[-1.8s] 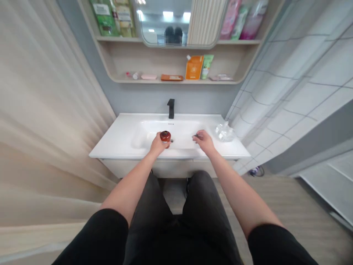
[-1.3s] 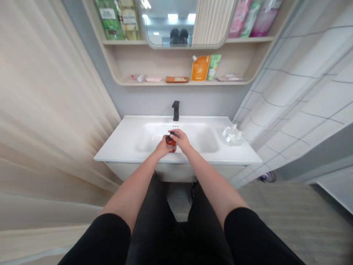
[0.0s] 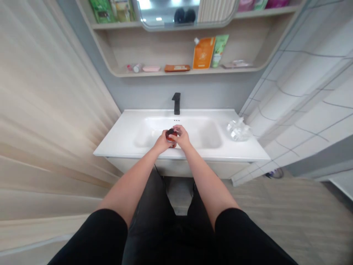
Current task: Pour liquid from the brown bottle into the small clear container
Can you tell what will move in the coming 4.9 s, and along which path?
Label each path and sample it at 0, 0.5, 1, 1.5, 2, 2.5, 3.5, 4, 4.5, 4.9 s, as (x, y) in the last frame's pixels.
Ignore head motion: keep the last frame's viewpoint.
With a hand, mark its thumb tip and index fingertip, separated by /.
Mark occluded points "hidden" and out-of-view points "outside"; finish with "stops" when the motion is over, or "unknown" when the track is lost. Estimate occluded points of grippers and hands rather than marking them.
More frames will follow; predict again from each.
brown bottle: (172, 138) (172, 138) (172, 139) (171, 139) (181, 132) (257, 143) stops
black bottle cap: (172, 131) (172, 132) (173, 133) (172, 133) (182, 125) (270, 134) (266, 131) stops
small clear container: (236, 131) (236, 131) (236, 131) (236, 131) (236, 131) (236, 131) (236, 131) (236, 131) (207, 137) (187, 141)
right hand: (168, 136)/(172, 127) (169, 135)/(171, 129) (168, 136)/(173, 126) (170, 133)/(171, 128) (173, 133)/(180, 121) (253, 133)/(270, 130) (198, 144)/(199, 140) (233, 121)/(238, 124) unknown

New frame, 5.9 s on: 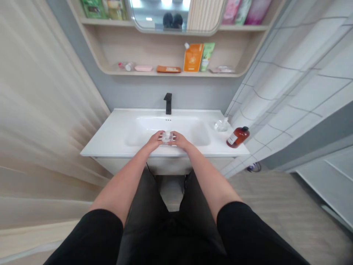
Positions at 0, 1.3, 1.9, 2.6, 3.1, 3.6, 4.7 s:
white pump top: (167, 135) (167, 134) (166, 134) (163, 130) (151, 124) (114, 133) (121, 131)
left hand: (165, 143)/(166, 133) (170, 140)/(166, 134) (170, 140)/(166, 134) (167, 131)/(166, 131) (151, 123)/(148, 126) (116, 133)/(110, 133) (169, 143)/(166, 133)

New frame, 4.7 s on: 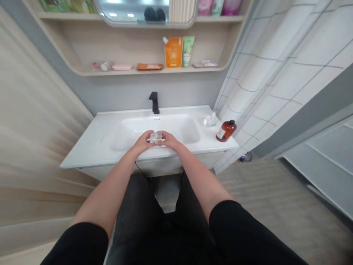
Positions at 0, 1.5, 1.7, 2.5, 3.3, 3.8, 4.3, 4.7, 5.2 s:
brown bottle: (226, 131) (225, 131) (225, 129) (166, 169) (169, 171) (206, 144) (211, 136) (214, 130) (214, 129)
black bottle cap: (232, 122) (232, 122) (230, 121) hidden (157, 169) (90, 164) (72, 152) (80, 152) (80, 152)
small clear container: (156, 138) hidden (92, 150) (92, 150) (92, 150) (92, 150) (92, 150) (92, 150) (97, 148)
right hand: (155, 144)/(156, 135) (216, 136)/(239, 128) (214, 131)/(227, 126) (168, 181)/(162, 163) (168, 184)/(164, 166) (197, 147)/(206, 138) unknown

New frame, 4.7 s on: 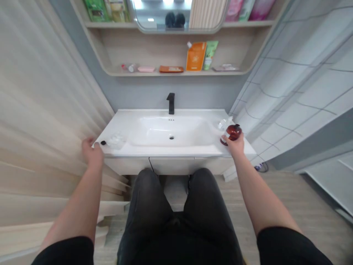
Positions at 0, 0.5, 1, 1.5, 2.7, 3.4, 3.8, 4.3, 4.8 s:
brown bottle: (231, 135) (231, 133) (184, 130) (183, 134) (181, 136) stops
small clear container: (116, 141) (122, 140) (148, 135) (171, 131) stops
left hand: (101, 143)/(97, 139) (130, 141)/(116, 138) unknown
right hand: (223, 136)/(235, 132) (222, 135)/(233, 131) (181, 139)/(185, 126) (181, 143)/(181, 132) stops

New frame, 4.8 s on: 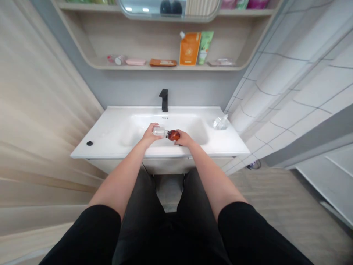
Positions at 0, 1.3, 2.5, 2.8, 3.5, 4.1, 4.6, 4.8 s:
small clear container: (159, 132) (160, 132) (161, 128) (161, 127) (162, 126) stops
left hand: (163, 138)/(158, 125) (164, 137)/(160, 124) (165, 133)/(162, 120) (166, 133)/(163, 119) (165, 133)/(164, 118) stops

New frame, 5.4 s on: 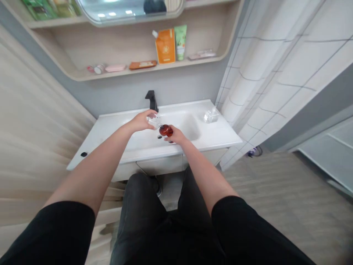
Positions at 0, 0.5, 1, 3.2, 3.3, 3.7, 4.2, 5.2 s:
brown bottle: (166, 131) (166, 130) (167, 129) (220, 125) stops
small clear container: (153, 121) (157, 118) (159, 115) (133, 137) (134, 137) (149, 137) (171, 133) (167, 137)
left hand: (156, 129)/(157, 115) (157, 126)/(161, 112) (158, 124)/(165, 110) (136, 141)/(131, 134) (137, 141)/(131, 135) (154, 143)/(146, 132) (102, 139)/(100, 140) (159, 130)/(157, 130)
right hand: (164, 140)/(165, 128) (164, 139)/(166, 126) (163, 138)/(166, 125) (211, 125)/(216, 113) (214, 124)/(221, 111) (165, 142)/(167, 126) (164, 139)/(170, 130) (161, 145)/(165, 132)

